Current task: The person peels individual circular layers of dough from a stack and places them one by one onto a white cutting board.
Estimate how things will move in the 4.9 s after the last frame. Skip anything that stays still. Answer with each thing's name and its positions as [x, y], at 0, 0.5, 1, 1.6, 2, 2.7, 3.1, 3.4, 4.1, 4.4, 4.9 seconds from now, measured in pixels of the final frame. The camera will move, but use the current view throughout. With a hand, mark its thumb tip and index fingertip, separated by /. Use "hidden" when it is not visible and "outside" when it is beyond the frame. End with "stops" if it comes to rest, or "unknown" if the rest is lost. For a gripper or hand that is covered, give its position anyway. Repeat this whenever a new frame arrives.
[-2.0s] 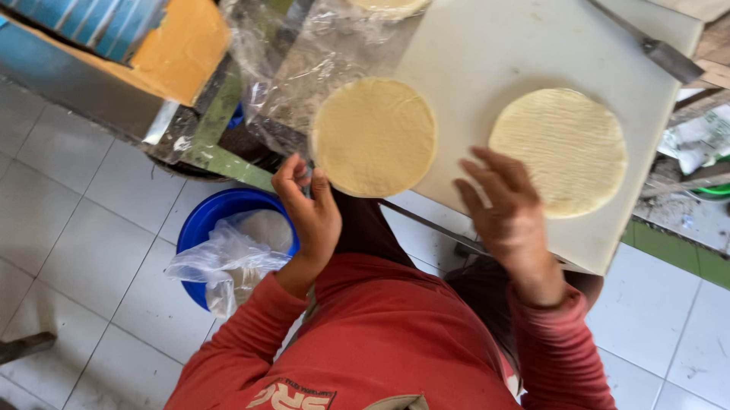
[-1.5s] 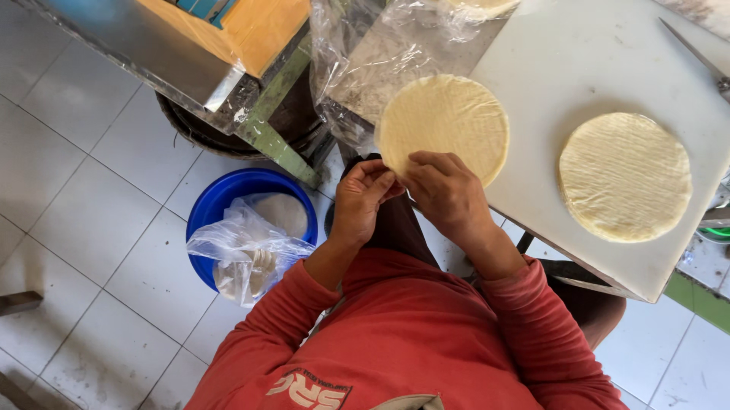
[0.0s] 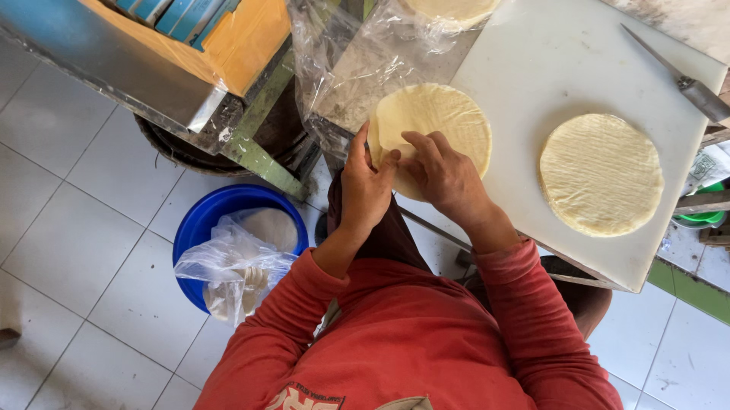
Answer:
thin round dough sheet: [433, 134] [440, 135] [520, 92] outside outside [680, 179] [681, 182] [680, 184] [681, 185] [687, 188] [662, 183]
left hand: [397, 151]/[371, 119] [411, 136]/[402, 118] [387, 130]/[376, 104] [647, 143]/[634, 89] [683, 109]/[676, 101] [588, 206]/[611, 201] [584, 211]/[603, 207] [579, 211]/[596, 207] [572, 211]/[591, 206] [576, 211]/[586, 211] [604, 228]/[611, 189]
right hand: [408, 161]/[411, 136] [446, 113]/[451, 115] [578, 43]/[569, 56] outside outside [667, 226]/[672, 216] [660, 230]/[667, 220] [655, 237]/[662, 226] [649, 240]/[653, 227] [654, 244]/[661, 229] [613, 180]/[640, 146]

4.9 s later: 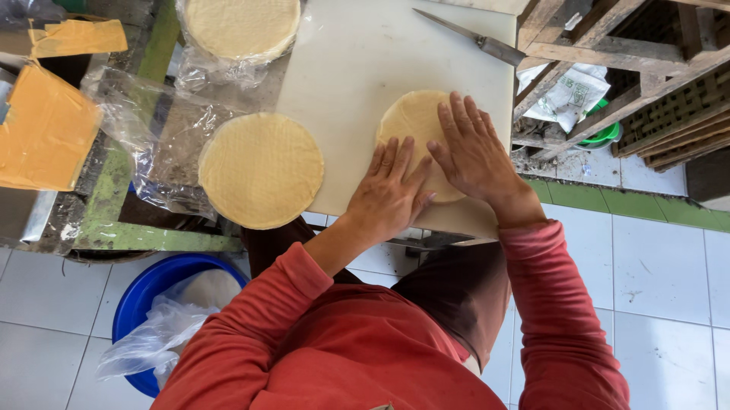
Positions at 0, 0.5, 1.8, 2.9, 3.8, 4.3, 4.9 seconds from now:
stack of round dough sheets: [261, 170] [261, 170] [293, 172] [267, 162] [257, 152] [248, 155] [248, 155]
thin round dough sheet: [431, 143] [388, 169] stops
thin round dough sheet: [261, 170] [261, 170] [295, 172] [308, 148] [351, 124] [421, 107] [377, 150]
left hand: [433, 194]/[427, 156] [337, 208]/[334, 189] [246, 226]/[252, 218] [223, 175]/[214, 161] [201, 160]/[180, 137] [298, 200]/[237, 148] [337, 160]/[335, 143]
right hand: [433, 145]/[446, 105] [412, 153]/[422, 119] [250, 226]/[248, 205] [318, 138]/[315, 137] [388, 83]/[378, 82] [403, 87]/[404, 77] [362, 162]/[363, 137]

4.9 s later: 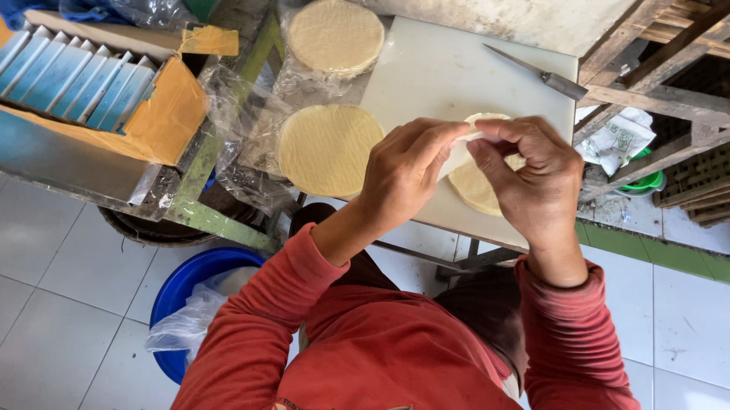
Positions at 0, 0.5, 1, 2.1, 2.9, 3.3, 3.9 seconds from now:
thin round dough sheet: [460, 148] [510, 188] [502, 204] [506, 187] [492, 208] [493, 161] [488, 163]
left hand: [451, 140]/[463, 121] [508, 138]/[506, 129] [466, 183]/[469, 176] [485, 135]/[481, 132] [469, 158]/[461, 164] [473, 121]/[469, 117] [462, 128]/[466, 113]
right hand: [472, 144]/[481, 122] [548, 140]/[560, 140] [538, 212]/[546, 197] [575, 180]/[575, 181] [546, 198]/[540, 196] [538, 139]/[541, 138] [526, 145]/[543, 137]

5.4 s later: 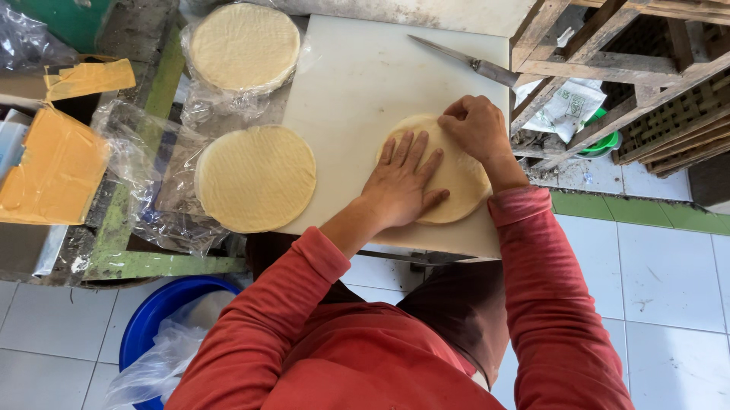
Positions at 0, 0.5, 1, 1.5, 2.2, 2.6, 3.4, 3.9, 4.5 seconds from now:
stack of round dough sheets: [257, 178] [257, 178] [257, 178] [257, 178] [257, 178] [269, 192] [269, 193] [270, 200] [275, 196]
thin round dough sheet: [437, 167] [439, 168] [433, 174] [417, 170] stops
thin round dough sheet: [257, 178] [257, 178] [257, 178] [257, 178] [257, 178] [269, 192] [269, 193] [270, 200] [276, 196]
left hand: [447, 192]/[441, 147] [443, 167]/[428, 129] [441, 173]/[429, 122] [388, 179]/[379, 146] [192, 243]/[202, 230] [181, 233]/[206, 222] [224, 258]/[232, 250] [215, 258]/[221, 247] [212, 261]/[219, 247]
right hand: [444, 120]/[450, 117] [446, 117]/[451, 114] [441, 160]/[445, 131] [417, 181]/[430, 144] [202, 239]/[189, 233] [243, 256]/[232, 249] [210, 274]/[212, 255] [228, 245]/[237, 240] [227, 240]/[237, 238]

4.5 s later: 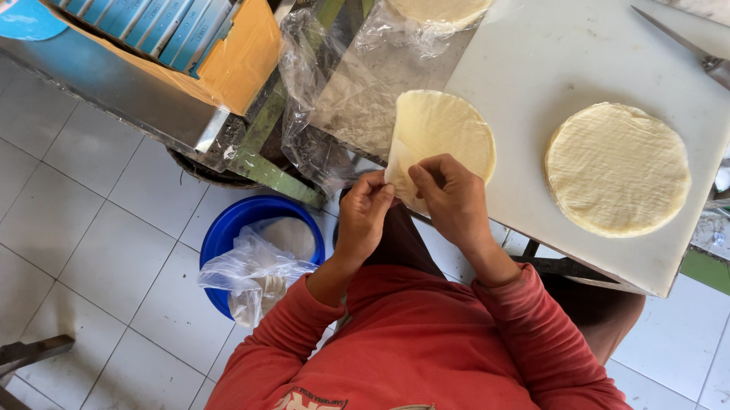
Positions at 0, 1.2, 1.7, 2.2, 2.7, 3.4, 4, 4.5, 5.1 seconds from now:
stack of round dough sheets: [443, 143] [426, 142] [438, 148] [414, 153] [448, 158] [444, 121] [435, 132] [455, 133] [455, 133]
thin round dough sheet: [443, 143] [439, 138] [447, 145] [437, 151] [467, 152] [576, 161] [703, 103] [652, 161] [650, 165]
left hand: [393, 185]/[397, 175] [393, 161]/[403, 159] [418, 175]/[419, 154] [396, 123]/[406, 132] [449, 140]/[453, 137] [406, 88]/[393, 111] [509, 122]/[512, 115] [590, 188]/[600, 175] [578, 182]/[593, 178]
right hand: [414, 170]/[418, 172] [450, 141]/[451, 149] [438, 134]/[447, 133] [465, 132]/[462, 136] [483, 119]/[470, 126] [663, 132]/[641, 137] [681, 144]/[684, 145] [639, 205]/[646, 186] [688, 219]/[689, 210]

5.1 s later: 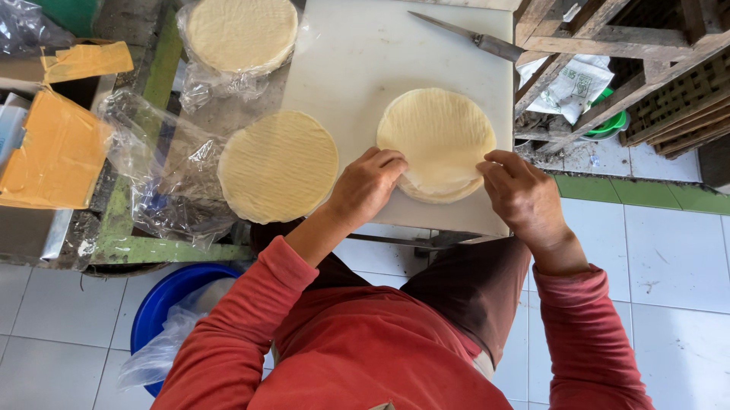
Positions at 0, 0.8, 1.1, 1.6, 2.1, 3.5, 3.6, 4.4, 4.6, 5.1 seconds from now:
stack of round dough sheets: [278, 166] [278, 166] [278, 166] [278, 166] [278, 166] [268, 162] [272, 161] [280, 156] [284, 157] [273, 152]
thin round dough sheet: [437, 140] [438, 143] [437, 143] [439, 144] [437, 142] [412, 155] stops
left hand: [397, 172]/[404, 166] [388, 178]/[397, 174] [392, 178]/[397, 174] [389, 181]/[393, 176] [431, 180]/[424, 137] [233, 211]/[227, 186] [242, 210]/[233, 187] [250, 206]/[242, 188] [244, 202]/[236, 180] [249, 171]/[246, 164]
right hand: [489, 173]/[484, 166] [490, 184]/[482, 176] [488, 186]/[481, 177] [496, 191]/[481, 177] [430, 148]/[433, 110] [236, 227]/[236, 214] [239, 221]/[241, 212] [240, 191]/[251, 182] [264, 167]/[267, 170] [246, 154]/[257, 153]

